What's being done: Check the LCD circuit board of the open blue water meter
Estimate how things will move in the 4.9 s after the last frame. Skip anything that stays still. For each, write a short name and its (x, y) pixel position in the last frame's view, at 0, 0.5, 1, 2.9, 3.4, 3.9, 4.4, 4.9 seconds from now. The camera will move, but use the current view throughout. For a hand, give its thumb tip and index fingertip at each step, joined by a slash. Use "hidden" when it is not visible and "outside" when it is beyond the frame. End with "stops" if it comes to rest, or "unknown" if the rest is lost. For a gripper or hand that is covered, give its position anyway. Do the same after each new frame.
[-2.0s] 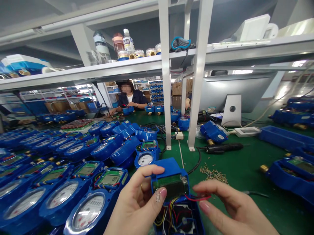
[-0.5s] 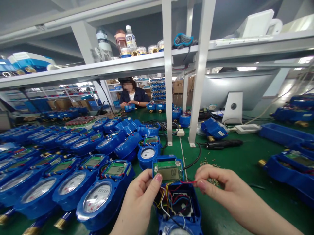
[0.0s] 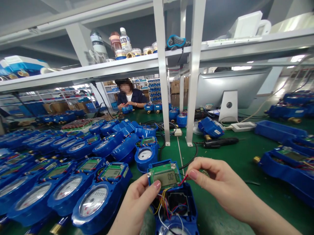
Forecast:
green LCD circuit board in blue plastic tray: (164, 177) (162, 179) (161, 177) hidden (166, 176) (167, 171) (160, 178) (159, 173)
left hand: (163, 178)/(167, 175) (171, 182)/(171, 176) (168, 188)/(170, 183) unknown
right hand: (187, 169)/(188, 181) (187, 183)/(189, 187) (186, 187)/(190, 196) (169, 192)/(167, 187) (194, 178)/(188, 182) (165, 217)/(164, 201) (174, 204)/(170, 214) (169, 196)/(165, 203)

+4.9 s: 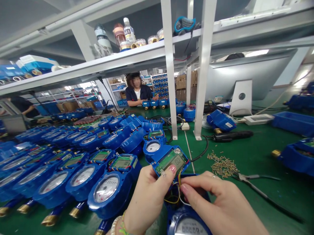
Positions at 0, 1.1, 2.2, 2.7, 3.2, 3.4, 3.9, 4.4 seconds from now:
green LCD circuit board in blue plastic tray: (171, 163) (172, 164) (188, 171) (189, 168) (189, 170) (189, 169) (190, 169) (194, 172)
left hand: (177, 165)/(182, 171) (174, 166)/(180, 172) (173, 189)/(174, 172) (184, 186)/(189, 186) (184, 184)/(183, 194) (182, 181)/(180, 197) (187, 182)/(185, 188) (185, 187)/(184, 191)
right hand: (182, 186)/(178, 193) (183, 183)/(181, 194) (195, 180)/(187, 153) (193, 178)/(189, 152) (193, 180)/(189, 153) (192, 179)/(189, 153) (193, 179)/(190, 156) (196, 186)/(192, 158)

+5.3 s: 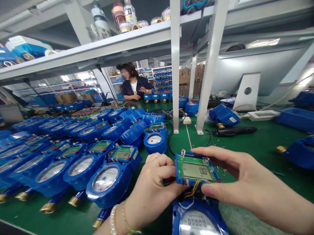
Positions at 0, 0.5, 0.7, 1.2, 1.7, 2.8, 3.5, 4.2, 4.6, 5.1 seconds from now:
green LCD circuit board in blue plastic tray: (196, 170) (190, 165) (184, 161) (184, 159) (184, 158) (186, 164) (186, 160) (184, 157) stops
left hand: (182, 182)/(182, 188) (186, 189)/(186, 162) (183, 173)/(179, 155) (182, 168)/(175, 150) (184, 168)/(177, 149) (184, 175)/(177, 152) (182, 168)/(177, 149) (178, 163)/(176, 148) (179, 164)/(175, 148) (181, 164)/(176, 147)
right hand: (200, 186)/(192, 154) (197, 181)/(189, 146) (216, 170)/(225, 173) (196, 185)/(199, 176) (188, 189)/(184, 171) (187, 178)/(181, 169) (192, 184)/(194, 184) (209, 186)/(216, 197) (202, 185)/(197, 177) (185, 179)/(185, 187)

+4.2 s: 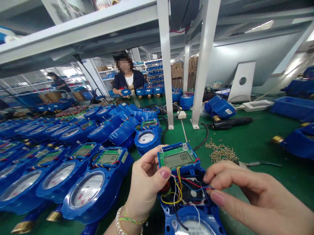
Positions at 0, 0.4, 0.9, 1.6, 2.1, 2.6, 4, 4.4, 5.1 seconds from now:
left hand: (171, 167)/(169, 148) (172, 169)/(168, 148) (174, 169)/(169, 146) (175, 171)/(173, 147) (172, 172)/(173, 148) (173, 177)/(174, 148) (169, 178)/(170, 151) (171, 175)/(172, 151) (176, 176)/(176, 152)
right hand: (208, 191)/(216, 203) (200, 189)/(193, 182) (180, 183)/(180, 192) (171, 185)/(168, 178) (184, 186)/(175, 180) (171, 193)/(163, 186) (197, 179)/(198, 185) (196, 190)/(195, 197) (190, 191)/(184, 198)

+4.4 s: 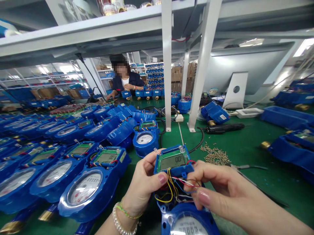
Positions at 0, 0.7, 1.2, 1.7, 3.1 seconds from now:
green LCD circuit board in blue plastic tray: (173, 161) (176, 161) (180, 162) (179, 161) (174, 160)
left hand: (168, 174)/(170, 152) (173, 174)/(173, 153) (174, 189)/(174, 150) (178, 179)/(174, 151) (173, 177)/(168, 148)
right hand: (191, 188)/(190, 194) (185, 190)/(179, 196) (180, 176)/(177, 179) (182, 185)/(169, 183) (189, 175)/(183, 175)

